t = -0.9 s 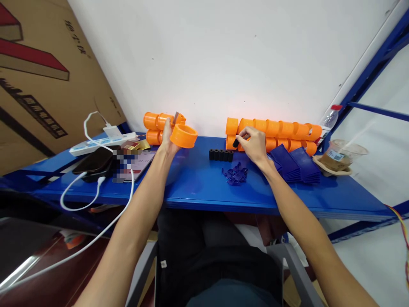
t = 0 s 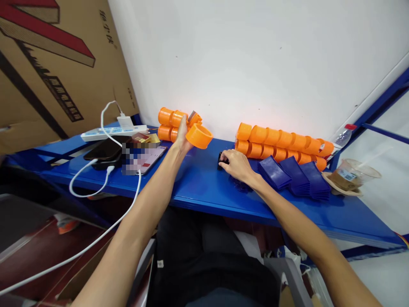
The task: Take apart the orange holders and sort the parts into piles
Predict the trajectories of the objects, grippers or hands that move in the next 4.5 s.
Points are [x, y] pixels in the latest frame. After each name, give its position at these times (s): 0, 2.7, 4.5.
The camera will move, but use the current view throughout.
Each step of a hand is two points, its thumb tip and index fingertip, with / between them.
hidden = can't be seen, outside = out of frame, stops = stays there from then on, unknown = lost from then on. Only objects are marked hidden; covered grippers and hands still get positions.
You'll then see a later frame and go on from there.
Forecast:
orange plastic holder: [198, 133] [209, 137] [194, 135]
left hand: [185, 112]/[195, 118] [199, 114]/[204, 127] [215, 156]/[214, 156]
right hand: [220, 163]/[221, 162] [220, 148]/[211, 131] [231, 125]/[227, 112]

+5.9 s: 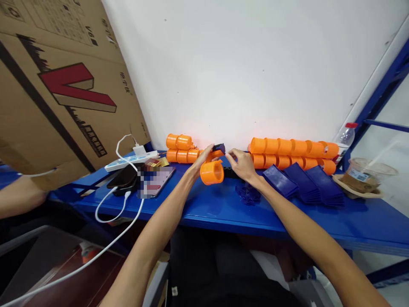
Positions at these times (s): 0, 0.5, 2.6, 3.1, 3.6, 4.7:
orange plastic holder: [212, 170] [217, 173] hidden [218, 180] [209, 162] [210, 163]
small black roller: [217, 148] [223, 150] [224, 153] [229, 153] [236, 172] [239, 173]
right hand: [226, 154]/[226, 158] [225, 155]/[229, 153] [228, 156]/[227, 156] [234, 152]/[234, 154] [237, 172]/[235, 173] [239, 174]/[238, 175]

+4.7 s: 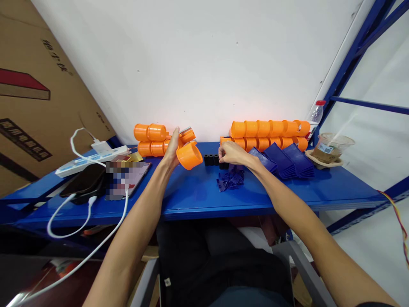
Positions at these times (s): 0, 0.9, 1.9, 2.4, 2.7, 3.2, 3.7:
orange plastic holder: [189, 152] [185, 157] [181, 166] [184, 162] [185, 159] [186, 119] [168, 123]
left hand: [179, 125]/[190, 133] [184, 127]/[193, 137] [192, 135]/[199, 144] unknown
right hand: [222, 160]/[221, 162] [229, 142]/[229, 144] [220, 184]/[224, 175] [226, 174]/[226, 167] [196, 176]/[181, 157] [187, 129]/[187, 114] [171, 129]/[171, 121]

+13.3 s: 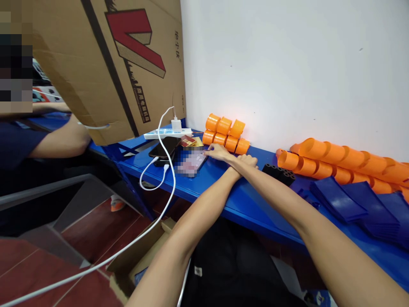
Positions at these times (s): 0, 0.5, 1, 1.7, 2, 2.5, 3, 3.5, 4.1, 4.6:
orange plastic holder: [312, 148] [312, 148] [312, 148] [312, 148] [312, 148] [293, 141] [270, 162] [272, 175] [255, 152] [257, 155]
small blue plastic clip: hidden hidden hidden hidden hidden [299, 125] [284, 142] [288, 151] [330, 148] [288, 199]
small black roller: hidden hidden hidden hidden hidden [294, 125] [278, 139] [282, 148] [262, 129] [263, 133]

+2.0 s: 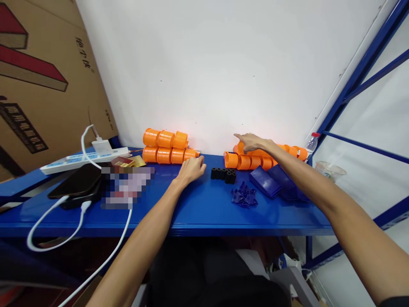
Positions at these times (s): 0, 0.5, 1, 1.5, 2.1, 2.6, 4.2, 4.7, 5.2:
orange plastic holder: [244, 148] [221, 144] [210, 165] [214, 176] [195, 159] [199, 162] hidden hidden [204, 164]
small blue plastic clip: hidden [224, 130] [219, 145] [224, 152] [249, 144] [231, 193] hidden hidden hidden
small black roller: hidden [220, 131] [214, 143] [219, 151] [198, 137] [200, 140] hidden [219, 153] [231, 144]
left hand: [202, 164]/[202, 166] [207, 133]/[212, 144] [211, 140]/[213, 149] [215, 145]/[213, 156] [194, 136]/[201, 140] [199, 136]/[198, 141] unknown
right hand: [245, 152]/[234, 135] [226, 155]/[210, 132] [227, 150]/[225, 152] [224, 154]/[223, 154] [249, 142]/[250, 148] [230, 192]/[232, 197] [267, 191]/[267, 201] [221, 156]/[222, 158] [234, 143]/[237, 146]

